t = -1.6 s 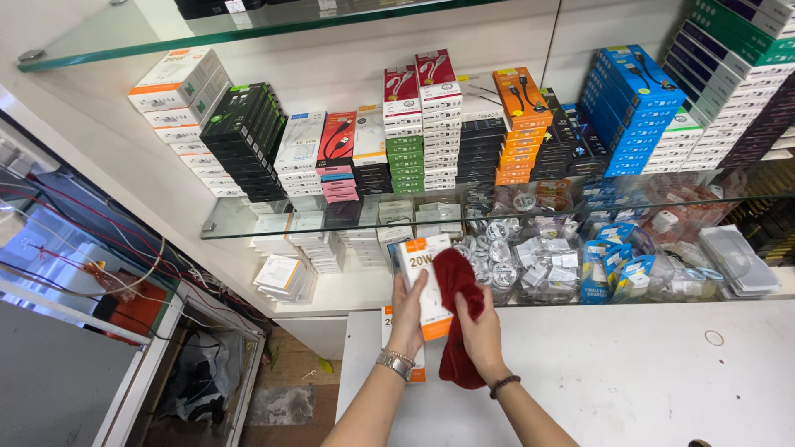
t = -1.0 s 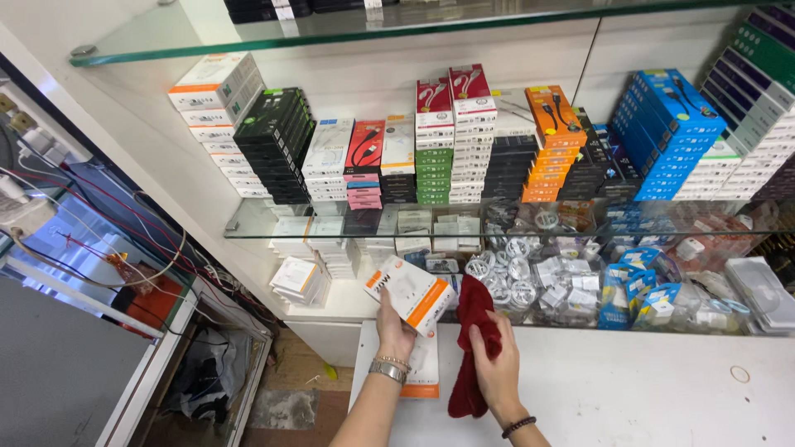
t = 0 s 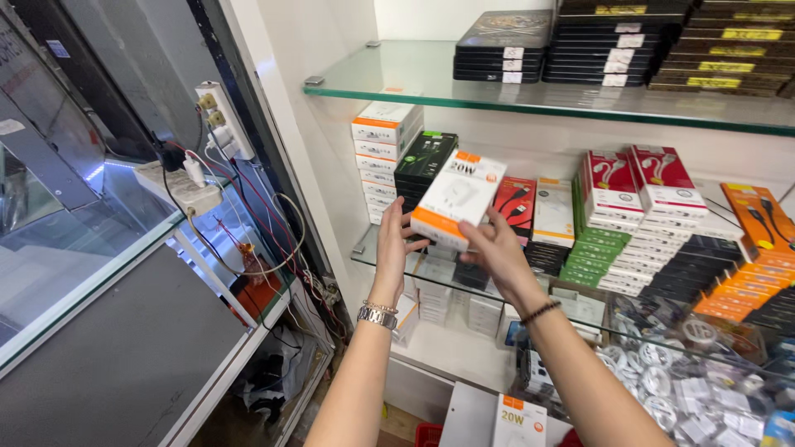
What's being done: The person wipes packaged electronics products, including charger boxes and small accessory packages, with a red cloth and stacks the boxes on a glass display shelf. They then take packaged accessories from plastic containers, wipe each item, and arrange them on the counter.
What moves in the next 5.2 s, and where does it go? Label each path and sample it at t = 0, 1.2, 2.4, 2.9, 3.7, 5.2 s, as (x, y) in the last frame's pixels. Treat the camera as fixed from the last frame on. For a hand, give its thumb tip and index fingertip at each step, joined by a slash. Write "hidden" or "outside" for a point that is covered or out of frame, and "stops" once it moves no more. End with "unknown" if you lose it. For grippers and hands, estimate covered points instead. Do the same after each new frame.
white and orange 20W charger box: (457, 199) (382, 108) stops
white and orange 20W charger box: (519, 426) (519, 426) outside (542, 416) (548, 418) (412, 128)
red cloth: (571, 440) (571, 440) (582, 430) (585, 400) (610, 421) hidden
left hand: (395, 208)/(403, 199) (466, 302)/(464, 288) (502, 384)/(524, 387) (544, 430)/(537, 396) (527, 365)/(504, 357) (390, 169)/(372, 136)
right hand: (466, 227)/(477, 208) (500, 301)/(485, 296) (522, 432)/(536, 389) (552, 373)/(551, 366) (588, 391)/(553, 384) (424, 125)/(454, 112)

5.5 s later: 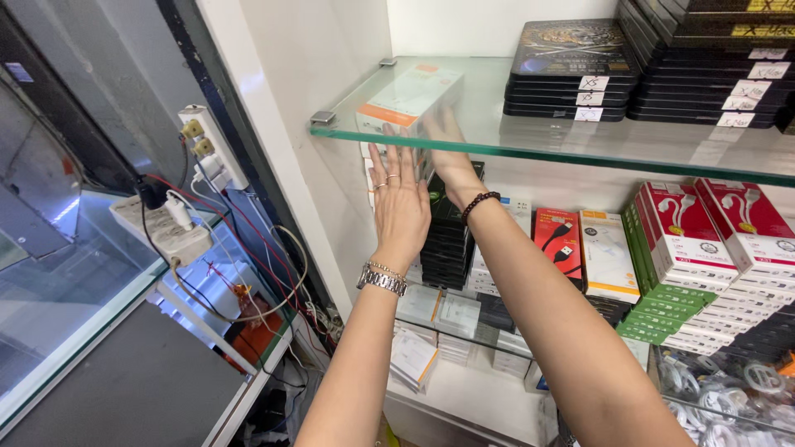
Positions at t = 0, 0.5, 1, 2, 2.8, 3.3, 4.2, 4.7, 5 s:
left hand: (420, 180)/(405, 138) (430, 183)/(406, 138) (507, 286)/(481, 248) outside outside/(670, 439) (629, 412)/(608, 394) (635, 372)/(609, 367) (605, 416)/(591, 398) (626, 431)/(600, 400)
right hand: (425, 112)/(430, 101) (432, 116)/(442, 109) (495, 224)/(473, 208) outside (712, 386)/(714, 365) (677, 428)/(670, 411) (653, 406)/(653, 390) (666, 437)/(664, 412) outside/(635, 433)

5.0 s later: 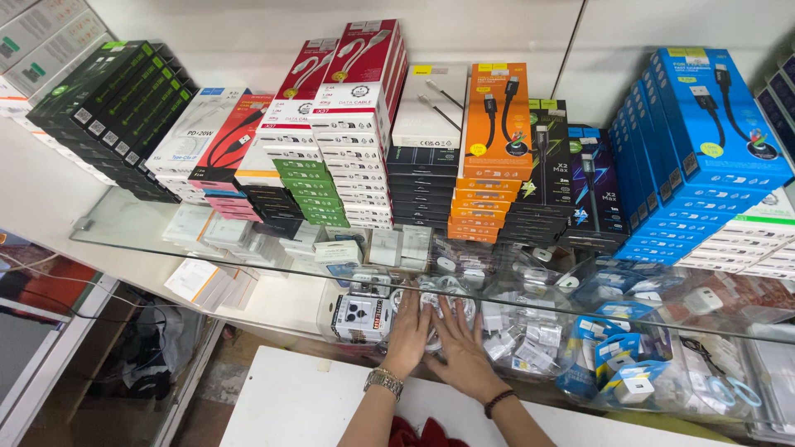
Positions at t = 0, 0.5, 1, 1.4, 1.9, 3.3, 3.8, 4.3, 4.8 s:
red cloth: (422, 436) (422, 436) (422, 436) (422, 436) (422, 436) (422, 436) (422, 436) outside outside
clear plastic tub: (360, 313) (360, 313) (360, 313) (360, 313) (346, 315) outside stops
bunch of white camera film card packs: (361, 315) (361, 315) (361, 315) (361, 315) (361, 315) (388, 401) (378, 397) (477, 406) (502, 435)
left hand: (427, 308)/(413, 285) (432, 341)/(424, 303) (431, 327)/(421, 298) (334, 302)/(315, 295) (317, 312)/(321, 300) (380, 382)/(355, 386) (390, 368)/(366, 361) (463, 407)/(454, 359) (500, 408)/(482, 378)
right hand: (429, 356)/(433, 308) (439, 338)/(447, 299) (456, 329)/(458, 312) (411, 328)/(410, 329) (391, 329)/(410, 310) (402, 379)/(406, 381) (417, 368)/(421, 349) outside/(489, 425) (527, 411)/(532, 388)

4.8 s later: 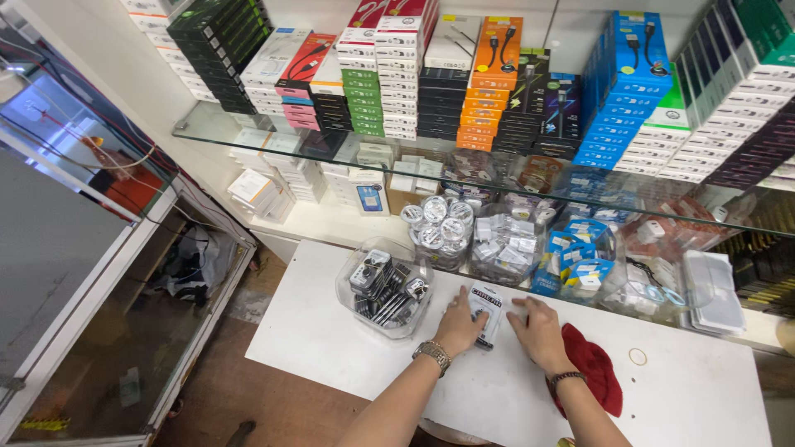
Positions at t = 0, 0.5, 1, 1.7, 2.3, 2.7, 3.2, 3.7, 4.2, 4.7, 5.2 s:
stack of white rectangular lens protector cases: (370, 269) (377, 267) (417, 261) (513, 334) (520, 334) stops
stack of narrow lens protector cases: hidden hidden hidden (392, 278) (405, 279) (429, 263) (460, 272) (472, 293) (449, 303) (449, 314) (448, 313)
small white square lens protector case: hidden hidden hidden hidden hidden hidden hidden (420, 291) (419, 280) (418, 267) (443, 278)
left hand: (484, 305)/(473, 286) (352, 260)/(363, 258) (398, 247)/(398, 232) (479, 301)/(473, 286) (417, 295)/(400, 271) (424, 266)/(427, 246) (442, 270)/(449, 258) (410, 261)/(404, 252) (392, 312)/(408, 300) (407, 260)/(414, 262) (429, 271)/(437, 266)
right hand: (506, 313)/(512, 299) (374, 259)/(387, 270) (436, 254)/(423, 253) (504, 315)/(530, 313) (452, 271)/(452, 259) (442, 264)/(442, 253) (472, 273)/(470, 256) (473, 295)/(488, 288) (444, 312)/(462, 293) (456, 313)/(468, 298) (486, 268)/(466, 264)

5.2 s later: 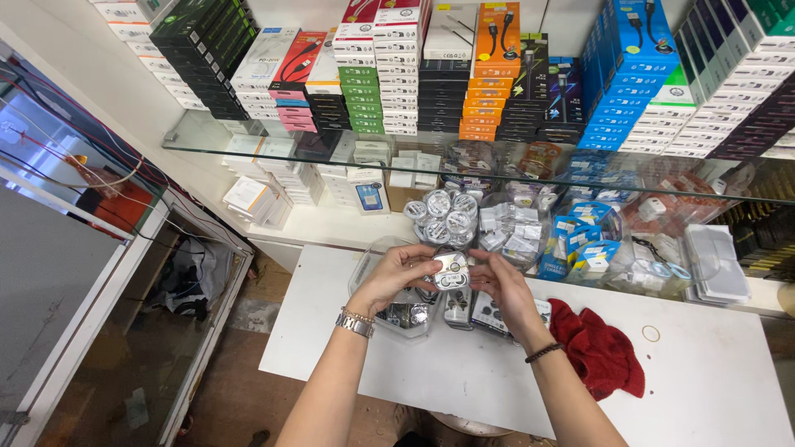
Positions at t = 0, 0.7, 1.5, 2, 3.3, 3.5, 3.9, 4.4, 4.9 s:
small white square lens protector case: (451, 271) (498, 287) (500, 296) (502, 302) stops
stack of small black lens protector cases: hidden (422, 284) (412, 272) (497, 267) (560, 307) stops
stack of small silver and black lens protector cases: hidden hidden (430, 288) (430, 288) (430, 288) (430, 288) (433, 289) (533, 265) (553, 339)
stack of black and gold lens protector cases: hidden hidden hidden (393, 276) (393, 276) (393, 276) (393, 276) (393, 276) (429, 279)
left hand: (437, 264)/(443, 259) (419, 248)/(415, 245) (412, 277)/(415, 257) (480, 283)/(504, 241) (422, 245)/(409, 234) (425, 275)/(416, 268) (440, 293)/(427, 282) (514, 276)/(499, 240) (416, 242)/(411, 244)
right hand: (493, 257)/(471, 255) (501, 284)/(506, 276) (451, 261)/(452, 256) (509, 255)/(501, 254) (473, 249)/(472, 236) (460, 262)/(457, 254) (451, 268)/(446, 263) (530, 260)/(533, 250) (547, 324)/(571, 315)

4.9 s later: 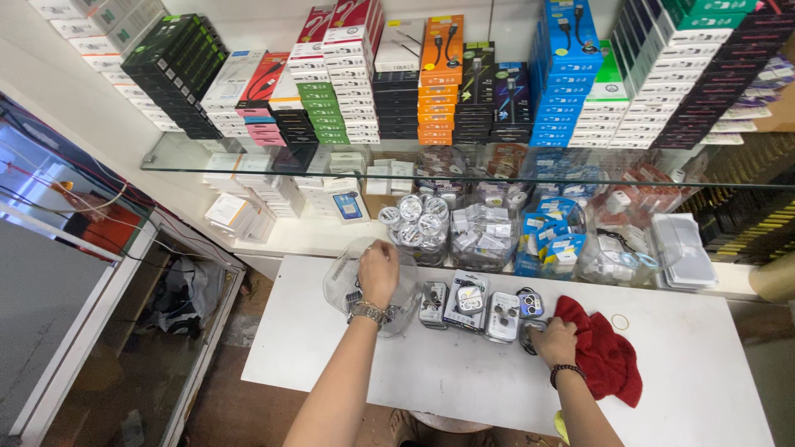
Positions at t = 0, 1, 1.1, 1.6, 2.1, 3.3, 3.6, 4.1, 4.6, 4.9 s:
stack of black and gold lens protector cases: (396, 280) (472, 282) (511, 278) (541, 315) stops
bunch of flat dark lens protector packs: (376, 316) (376, 316) (376, 316) (381, 313) (395, 294) (444, 345) stops
stack of black cases with white backs: (352, 306) (352, 306) (352, 306) hidden hidden hidden (367, 288) (426, 281) (451, 307) (434, 298)
left hand: (393, 247)/(389, 250) (463, 295)/(472, 265) (483, 312)/(490, 267) (379, 316)/(382, 294) (396, 299)/(397, 285) (374, 321)/(373, 301) (378, 297)/(376, 281) (419, 261)/(436, 267) (452, 284)/(448, 292) (430, 279)/(437, 288)
right hand: (527, 321)/(550, 311) (490, 268)/(477, 275) (528, 278)/(522, 277) (536, 310)/(549, 292) (452, 275)/(454, 257) (456, 349)/(474, 349) (457, 348)/(462, 360) (446, 280)/(449, 268) (463, 319)/(467, 309) (472, 349)/(478, 344)

